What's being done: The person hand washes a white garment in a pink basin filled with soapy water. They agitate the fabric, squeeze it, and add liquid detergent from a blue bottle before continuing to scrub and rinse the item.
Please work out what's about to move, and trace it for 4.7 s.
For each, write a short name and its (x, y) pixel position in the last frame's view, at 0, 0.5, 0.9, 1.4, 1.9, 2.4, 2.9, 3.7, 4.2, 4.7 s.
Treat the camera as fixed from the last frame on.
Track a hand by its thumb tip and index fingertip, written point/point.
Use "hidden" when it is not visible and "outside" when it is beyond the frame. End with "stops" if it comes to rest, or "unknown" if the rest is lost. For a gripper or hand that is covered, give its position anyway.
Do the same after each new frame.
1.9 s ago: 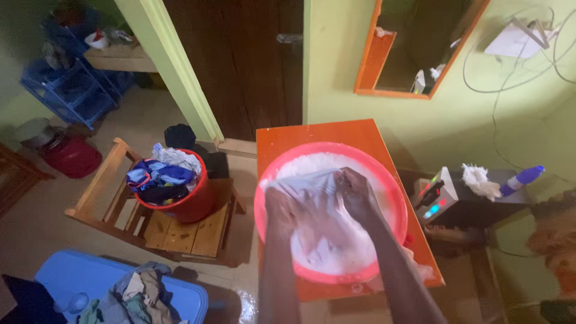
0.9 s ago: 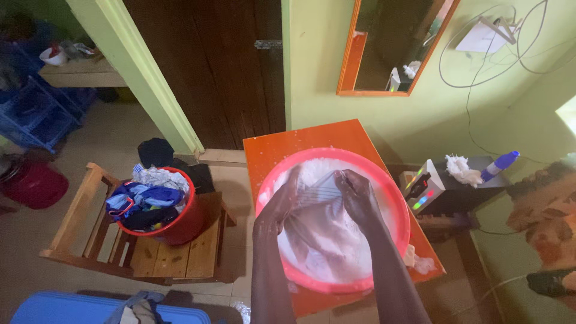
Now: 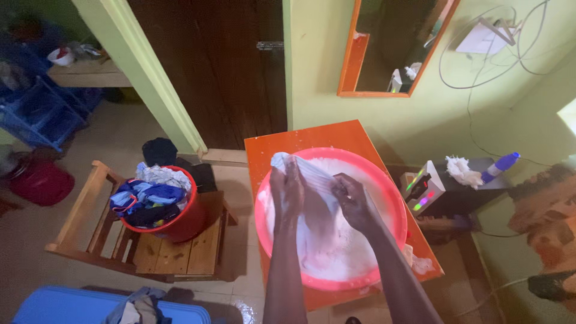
white garment: (317, 202) (329, 234) (336, 226) (330, 234) (324, 239) (330, 234) (318, 216) (320, 208) (319, 197) (317, 204)
left hand: (290, 157)/(296, 169) (311, 163)/(323, 178) (320, 170)/(322, 173) (314, 173)/(320, 176) (311, 173)/(315, 165) (320, 176)/(324, 190) (297, 165)/(301, 172) (300, 158)/(307, 169) (312, 166)/(297, 168) (310, 169)/(300, 164)
right hand: (329, 185)/(327, 188) (326, 178)/(330, 193) (334, 166)/(335, 180) (327, 183)/(328, 192) (314, 189)/(315, 193) (328, 188)/(331, 182) (336, 196)/(330, 198) (341, 171)/(338, 170) (337, 144)/(335, 143) (343, 192)/(328, 147)

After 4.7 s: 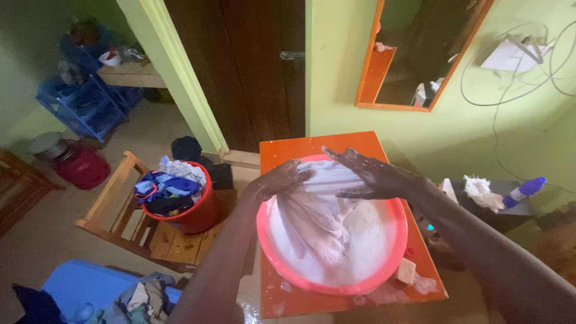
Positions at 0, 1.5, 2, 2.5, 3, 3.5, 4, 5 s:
white garment: (317, 207) (319, 212) (318, 213) (323, 217) (324, 211) (323, 235) (335, 226) (335, 216)
left hand: (313, 173)/(307, 168) (299, 165)/(303, 178) (299, 169)/(305, 180) (306, 160)/(314, 170) (320, 188)/(322, 186) (301, 166)/(314, 173) (328, 155)/(336, 176) (316, 162)/(322, 180)
right hand: (342, 198)/(331, 152) (347, 176)/(337, 177) (357, 178)/(353, 190) (329, 188)/(325, 182) (346, 167)/(343, 171) (331, 178)/(331, 177) (340, 165)/(340, 175) (347, 176)/(344, 176)

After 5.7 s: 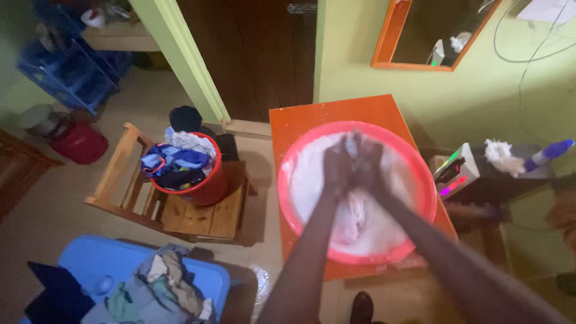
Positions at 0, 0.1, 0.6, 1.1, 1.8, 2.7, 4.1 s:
white garment: (353, 202) (353, 214) (352, 212) (352, 218) (367, 207) (367, 190) (353, 196)
left hand: (352, 141)/(358, 157) (349, 139)/(358, 154) (353, 153)/(355, 167) (356, 144)/(363, 164) (374, 143)/(375, 164) (360, 138)/(369, 145) (350, 178)/(348, 168)
right hand: (361, 149)/(361, 149) (361, 155)/(360, 153) (367, 155)/(362, 153) (367, 165)/(360, 162) (383, 145)/(380, 142) (362, 134)/(368, 157) (377, 168)/(372, 172)

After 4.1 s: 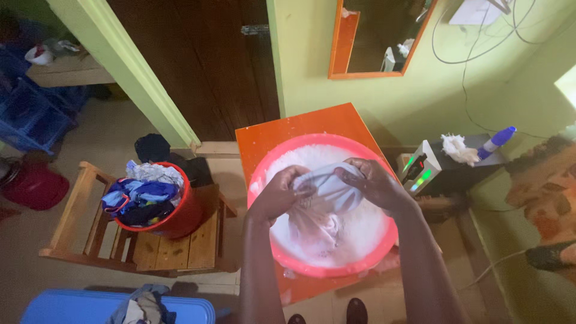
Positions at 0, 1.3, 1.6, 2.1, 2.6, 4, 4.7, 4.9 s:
white garment: (321, 205) (320, 220) (328, 224) (339, 215) (330, 229) (330, 227) (319, 228) (322, 232)
left hand: (315, 189)/(313, 179) (310, 155)/(317, 166) (320, 155)/(327, 172) (330, 162)/(340, 174) (322, 163)/(333, 184) (323, 173)/(329, 180) (302, 161)/(315, 178) (310, 158)/(320, 178)
right hand: (340, 175)/(337, 179) (317, 180)/(324, 166) (333, 187)/(334, 172) (353, 159)/(357, 151) (341, 185)/(339, 172) (332, 176)/(335, 153) (326, 179)/(331, 155) (329, 188)/(333, 165)

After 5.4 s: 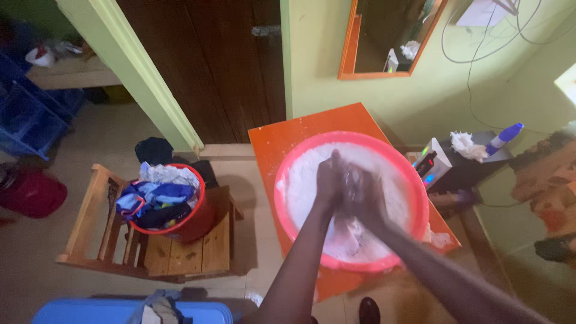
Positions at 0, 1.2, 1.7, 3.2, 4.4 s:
white garment: (348, 225) (346, 210) (341, 203) (342, 222) (342, 209)
left hand: (339, 153)/(350, 172) (333, 155)/(343, 172) (317, 161)/(330, 175) (318, 150)/(328, 160) (327, 175)/(333, 196)
right hand: (354, 181)/(356, 167) (355, 157)/(354, 146) (351, 168)/(350, 159) (336, 166)/(335, 157) (352, 163)/(368, 183)

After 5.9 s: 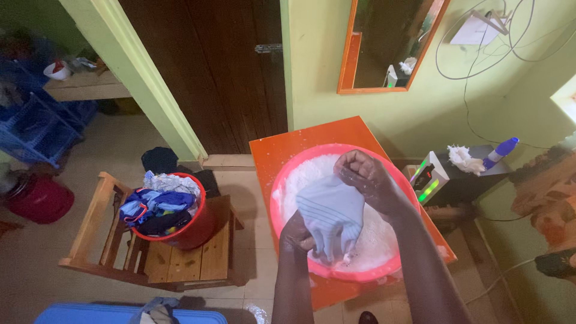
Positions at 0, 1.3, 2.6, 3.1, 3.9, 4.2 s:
white garment: (331, 214) (323, 204) (335, 211) (351, 212) (365, 218) (358, 220)
left hand: (317, 201)/(333, 191) (270, 190)/(304, 176) (313, 172)/(328, 175) (366, 184)/(369, 192) (379, 190)/(384, 202) (387, 194)/(395, 195)
right hand: (339, 172)/(341, 169) (343, 171)/(348, 162) (347, 186)/(341, 182) (357, 175)/(364, 171) (429, 207)/(427, 205) (438, 221)/(439, 216)

